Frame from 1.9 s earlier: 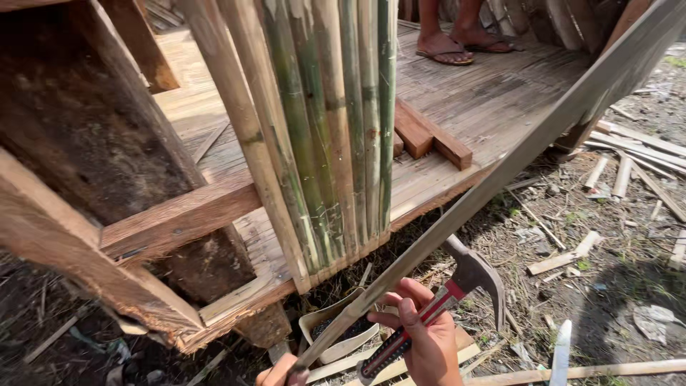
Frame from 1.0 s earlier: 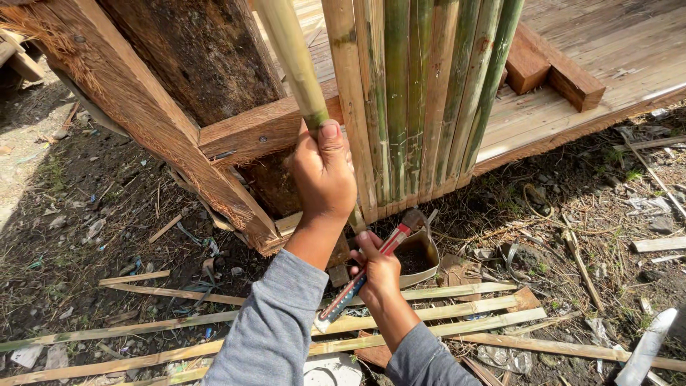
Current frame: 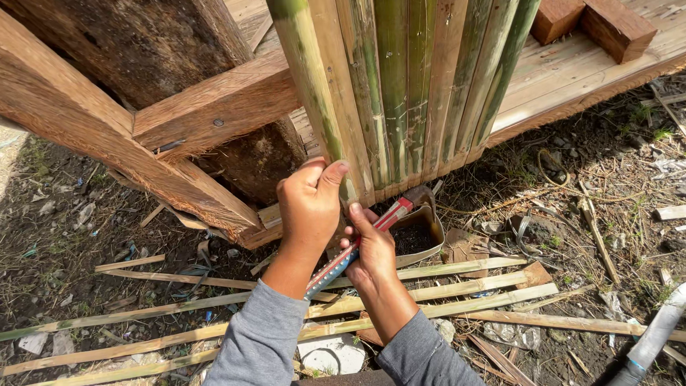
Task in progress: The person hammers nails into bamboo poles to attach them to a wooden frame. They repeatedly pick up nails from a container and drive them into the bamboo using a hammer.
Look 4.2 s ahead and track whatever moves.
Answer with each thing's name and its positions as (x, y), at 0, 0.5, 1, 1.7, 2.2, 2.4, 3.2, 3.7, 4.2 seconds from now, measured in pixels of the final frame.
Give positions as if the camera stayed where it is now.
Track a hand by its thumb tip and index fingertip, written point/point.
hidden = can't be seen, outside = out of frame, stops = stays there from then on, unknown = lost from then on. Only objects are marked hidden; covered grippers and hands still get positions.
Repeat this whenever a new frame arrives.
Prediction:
green bamboo slat: (311, 91) (295, 90) (291, 100) (368, 139) (394, 139) (368, 129) (350, 127) (340, 121) (334, 127)
red-handled claw hammer: (370, 236) (377, 228) (376, 230) (378, 227) (378, 236) (377, 239) (366, 239) (373, 237) (419, 272)
left hand: (343, 160)/(331, 185) (338, 150)/(325, 176) (342, 153)/(337, 165) (320, 204)/(317, 211) (395, 243)/(395, 239) (398, 230)/(400, 227) (314, 261)/(314, 245) (366, 208)/(373, 199) (361, 199)/(370, 196)
right hand: (358, 205)/(354, 207) (360, 207)/(360, 204) (362, 203)/(359, 204) (371, 193)/(369, 202) (377, 195)/(377, 210) (373, 202)/(374, 213) (365, 198)/(364, 208) (367, 202)/(367, 208) (407, 278)/(398, 273)

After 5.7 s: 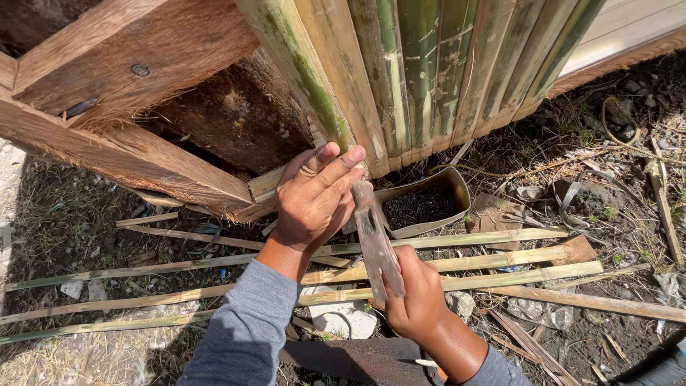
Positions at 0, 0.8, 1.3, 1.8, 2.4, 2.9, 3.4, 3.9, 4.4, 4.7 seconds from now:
green bamboo slat: (303, 75) (280, 68) (283, 59) (293, 73) (268, 83) (289, 86) (290, 88) (295, 75) (290, 56) (277, 45)
red-handled claw hammer: (386, 263) (415, 321) (404, 254) (382, 233) (385, 212) (376, 210) (386, 223) (390, 288) (431, 353) (432, 364)
left hand: (353, 172)/(358, 168) (353, 172)/(357, 167) (349, 167)/(356, 164) (357, 144)/(339, 120) (359, 147)/(355, 150) (354, 150)/(354, 149) (349, 143)/(347, 150) (347, 144)/(348, 141) (349, 146)/(345, 149) (349, 146)/(343, 155)
right hand: (390, 276)/(387, 261) (395, 297)/(386, 282) (399, 262)/(386, 244) (385, 254)/(382, 261) (371, 182)/(362, 179) (366, 180)/(361, 180) (375, 204)/(367, 206) (389, 306)/(384, 288) (400, 303)/(406, 306) (399, 301)/(402, 303)

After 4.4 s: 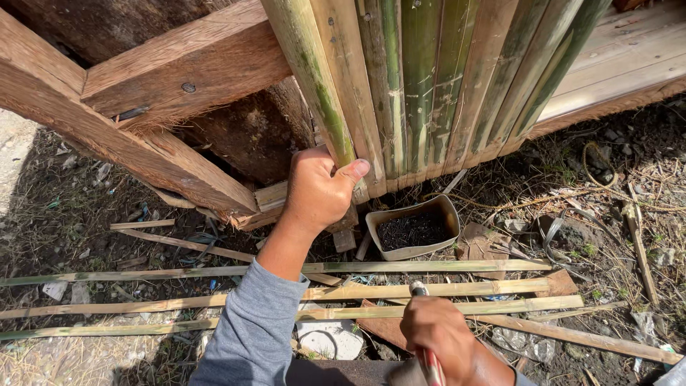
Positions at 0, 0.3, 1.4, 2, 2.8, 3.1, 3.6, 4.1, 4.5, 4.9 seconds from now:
green bamboo slat: (314, 86) (306, 75) (294, 74) (300, 83) (302, 78) (300, 76) (297, 78) (339, 150) stops
red-handled claw hammer: (427, 359) (428, 368) (378, 248) (398, 313) (389, 248) (391, 248) (400, 324) (449, 283) (461, 296) (463, 286)
left hand: (361, 166)/(357, 168) (361, 166)/(355, 173) (360, 167)/(355, 171) (360, 171)/(362, 168) (362, 173)/(364, 171) (362, 174)/(365, 170) (366, 175)/(365, 175) (401, 244)/(397, 241) (401, 245)/(404, 246) (413, 245)/(409, 243)
right hand: (400, 310)/(405, 315) (400, 308)/(402, 311) (388, 261)/(395, 265) (401, 306)/(397, 294) (398, 273)/(408, 281) (399, 294)/(407, 287) (404, 299)/(405, 289) (443, 292)/(449, 288) (460, 321)/(463, 326) (465, 323)/(468, 315)

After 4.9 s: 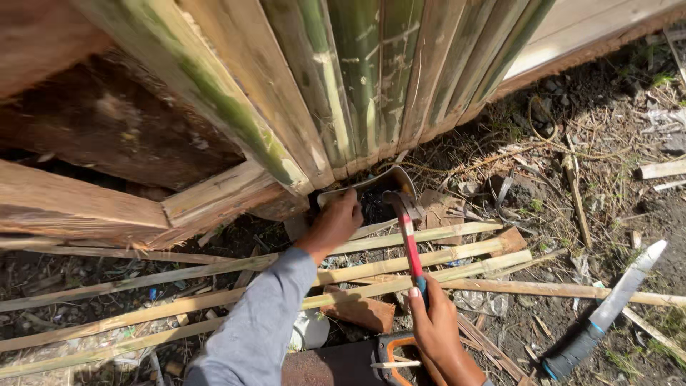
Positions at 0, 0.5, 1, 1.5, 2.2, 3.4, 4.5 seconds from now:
green bamboo slat: (209, 96) (209, 96) (209, 96) (209, 96) outside outside outside
red-handled claw hammer: (412, 252) (396, 251) (345, 239) (348, 344) (340, 200) (363, 324) (306, 197)
small nail: hidden (190, 170) outside outside hidden hidden hidden
left hand: (360, 211)/(356, 209) (196, 180)/(177, 169) outside outside outside outside outside
right hand: (414, 291)/(418, 281) (390, 284)/(382, 268) (338, 267)/(338, 228) (286, 280)/(302, 232) (344, 248)/(331, 257) (349, 330)/(312, 268) (304, 221)/(304, 227)

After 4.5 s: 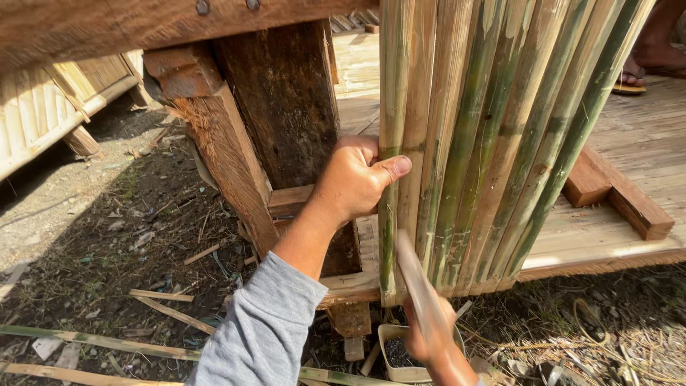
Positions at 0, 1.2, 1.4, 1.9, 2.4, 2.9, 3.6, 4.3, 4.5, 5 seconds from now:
green bamboo slat: (391, 134) (395, 149) (315, 91) stops
red-handled claw hammer: (421, 300) (418, 280) (471, 354) outside (473, 376) (465, 371) (463, 272) (362, 125) (433, 282) (436, 163)
plastic nail container: (402, 356) (402, 356) (402, 356) (402, 356) (411, 356) (420, 375) (381, 378) stops
small nail: hidden hidden hidden hidden hidden hidden (265, 36) (284, 27) (290, 25) (295, 37)
left hand: (411, 163)/(399, 171) (408, 169)/(391, 187) (414, 202)/(401, 200) (421, 375)/(419, 373) (398, 361)/(393, 366) (392, 372)/(395, 372) (273, 40)/(257, 23) (286, 16)/(271, 1) (282, 18)/(268, 6) (274, 55)/(264, 37)
right hand: (418, 313)/(414, 318) (431, 313)/(434, 303) (463, 345)/(454, 324) outside outside outside (441, 330)/(433, 291) (345, 228)/(370, 232) (359, 290)/(362, 237) (414, 245)/(409, 244)

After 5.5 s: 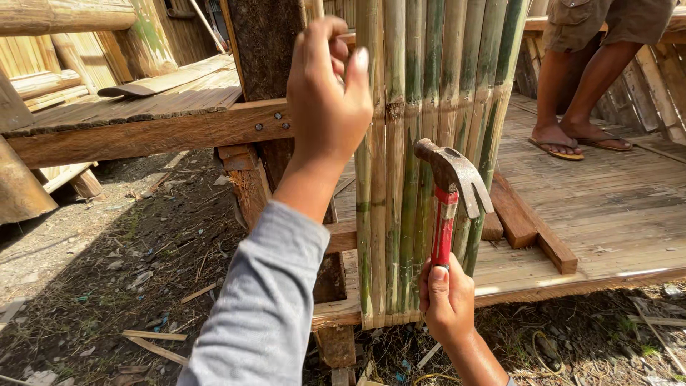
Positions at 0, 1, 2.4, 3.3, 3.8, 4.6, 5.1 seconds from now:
red-handled claw hammer: (445, 220) (443, 220) (444, 215) (431, 283) (398, 229) (462, 297) (418, 227)
small nail: (348, 111) (357, 98) hidden hidden hidden hidden hidden
left hand: (360, 53)/(345, 33) (355, 98)/(350, 90) (390, 64)/(381, 62) (395, 79)/(392, 58) (389, 75)/(384, 64) (380, 77)/(376, 73) (375, 75)/(372, 72)
right hand: (439, 264)/(425, 271) (418, 272)/(407, 268) (441, 267)/(420, 269) (399, 300)/(390, 278) (384, 276)/(381, 281) (417, 277)/(404, 260) (408, 254)/(410, 253)

